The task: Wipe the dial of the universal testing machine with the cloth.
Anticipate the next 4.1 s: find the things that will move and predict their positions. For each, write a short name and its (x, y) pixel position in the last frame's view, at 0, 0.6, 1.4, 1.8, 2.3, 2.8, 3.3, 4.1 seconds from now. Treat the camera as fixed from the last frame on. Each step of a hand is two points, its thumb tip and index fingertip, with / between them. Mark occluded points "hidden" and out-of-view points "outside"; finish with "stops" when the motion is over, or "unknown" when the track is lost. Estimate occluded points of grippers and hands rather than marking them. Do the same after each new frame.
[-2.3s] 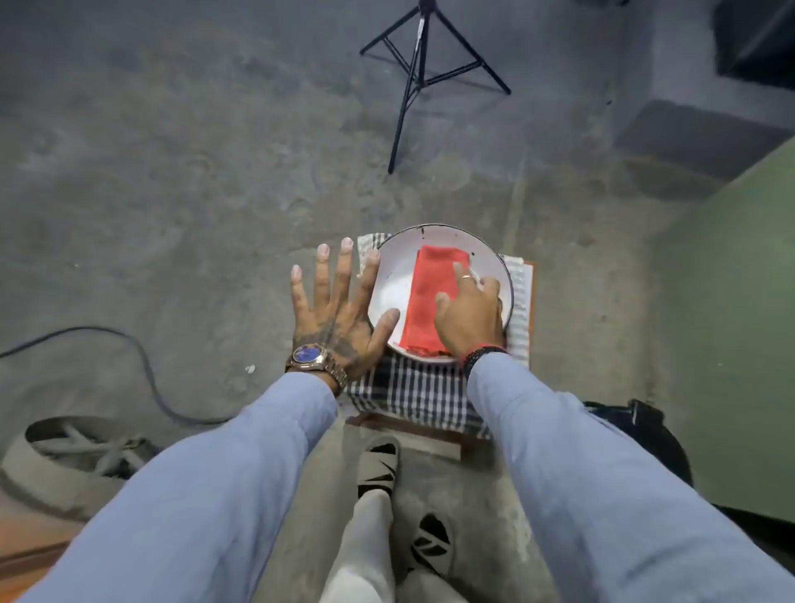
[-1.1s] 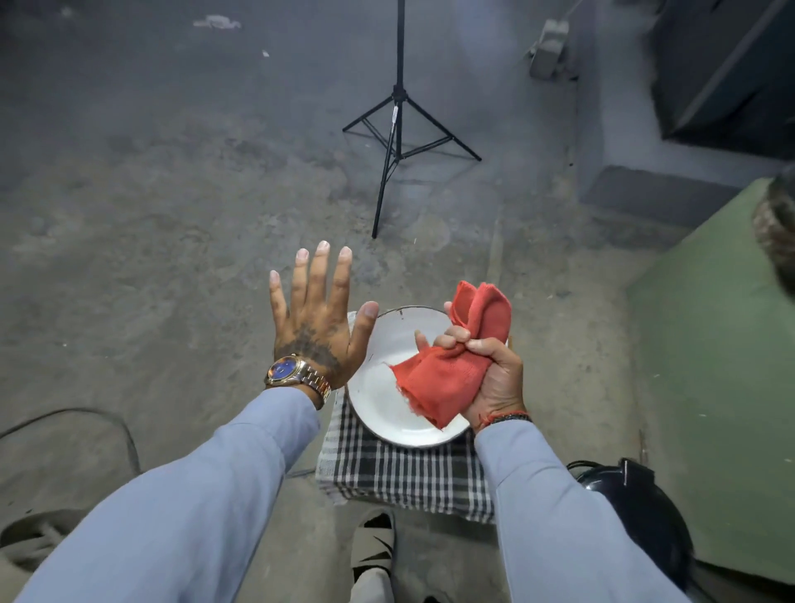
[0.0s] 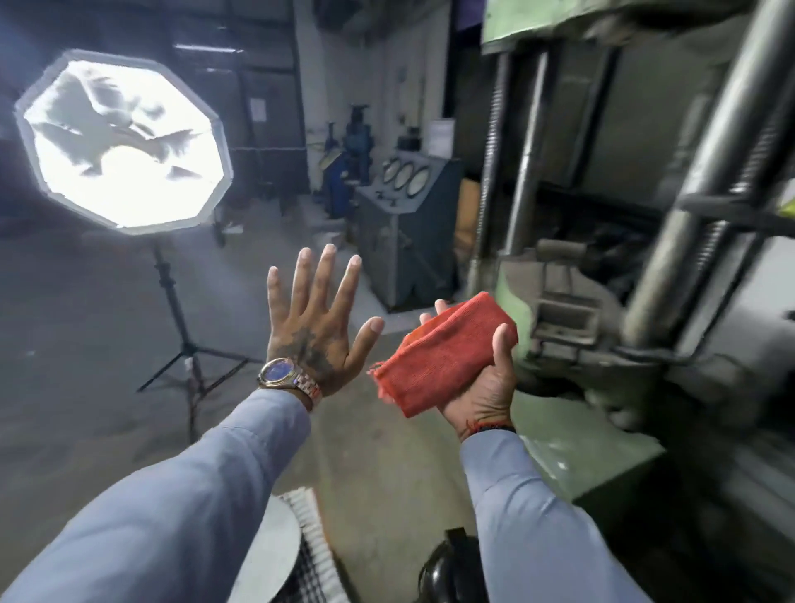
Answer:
red cloth: (443, 354) outside hidden hidden hidden hidden hidden hidden
left hand: (384, 314)/(359, 258) outside unknown

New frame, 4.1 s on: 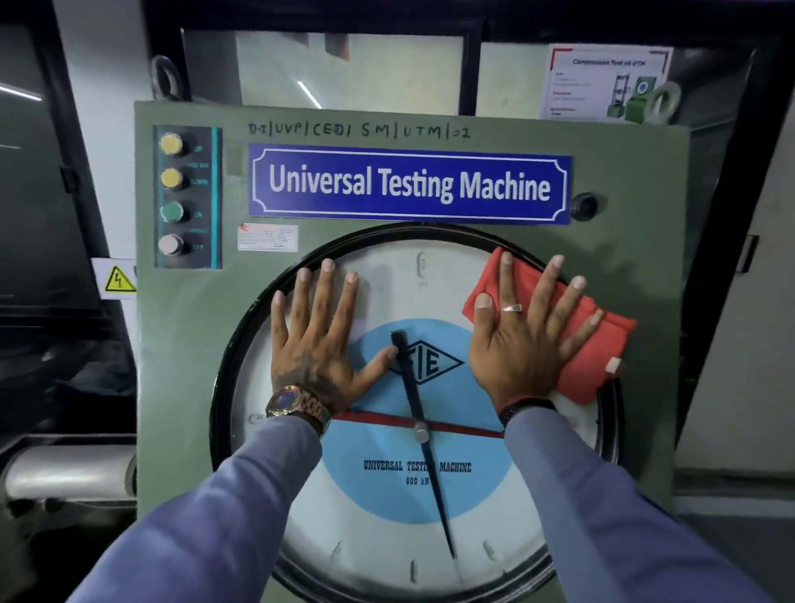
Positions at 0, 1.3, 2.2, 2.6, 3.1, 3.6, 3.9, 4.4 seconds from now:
red cloth: (550, 323) (571, 360) (495, 245) (335, 256) (498, 250) (505, 255) (382, 237) (445, 243)
left hand: (390, 341)/(345, 271) (391, 339)/(351, 265) (356, 367)/(308, 300) (324, 405)/(279, 345) (393, 356)/(357, 281) (391, 357)/(353, 279) (349, 394)/(301, 320) (358, 380)/(313, 310)
right hand: (491, 297)/(514, 258) (518, 324)/(552, 290) (409, 226)/(419, 193) (251, 282)/(269, 279) (446, 233)/(458, 201) (445, 231)/(450, 201) (299, 261)/(299, 238) (380, 233)/(387, 193)

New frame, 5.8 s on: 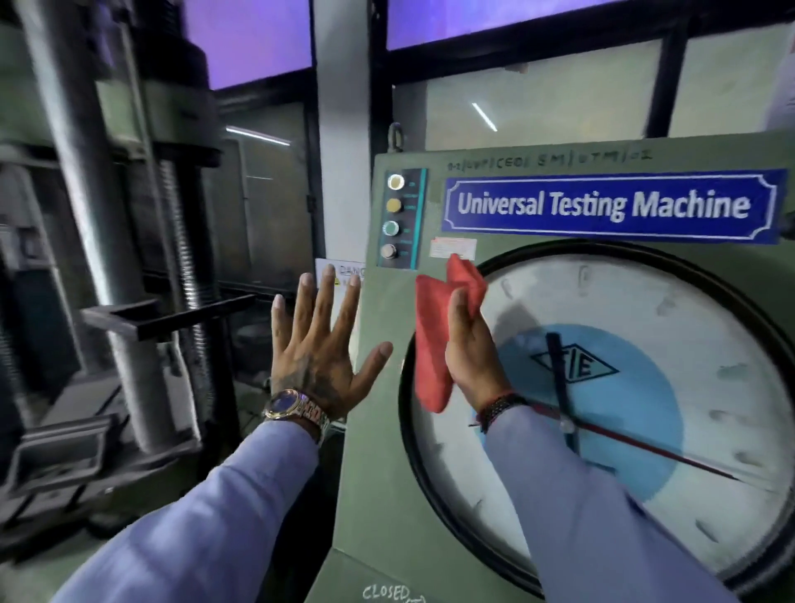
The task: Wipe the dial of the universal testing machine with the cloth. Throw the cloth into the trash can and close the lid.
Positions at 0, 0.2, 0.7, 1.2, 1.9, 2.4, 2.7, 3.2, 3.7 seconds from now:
red cloth: (440, 329) (344, 347) outside outside outside outside outside outside outside
left hand: (384, 344)/(350, 279) (259, 351)/(212, 280) outside outside outside outside outside outside outside
right hand: (459, 281)/(450, 270) (420, 302)/(380, 290) outside outside outside outside outside outside outside

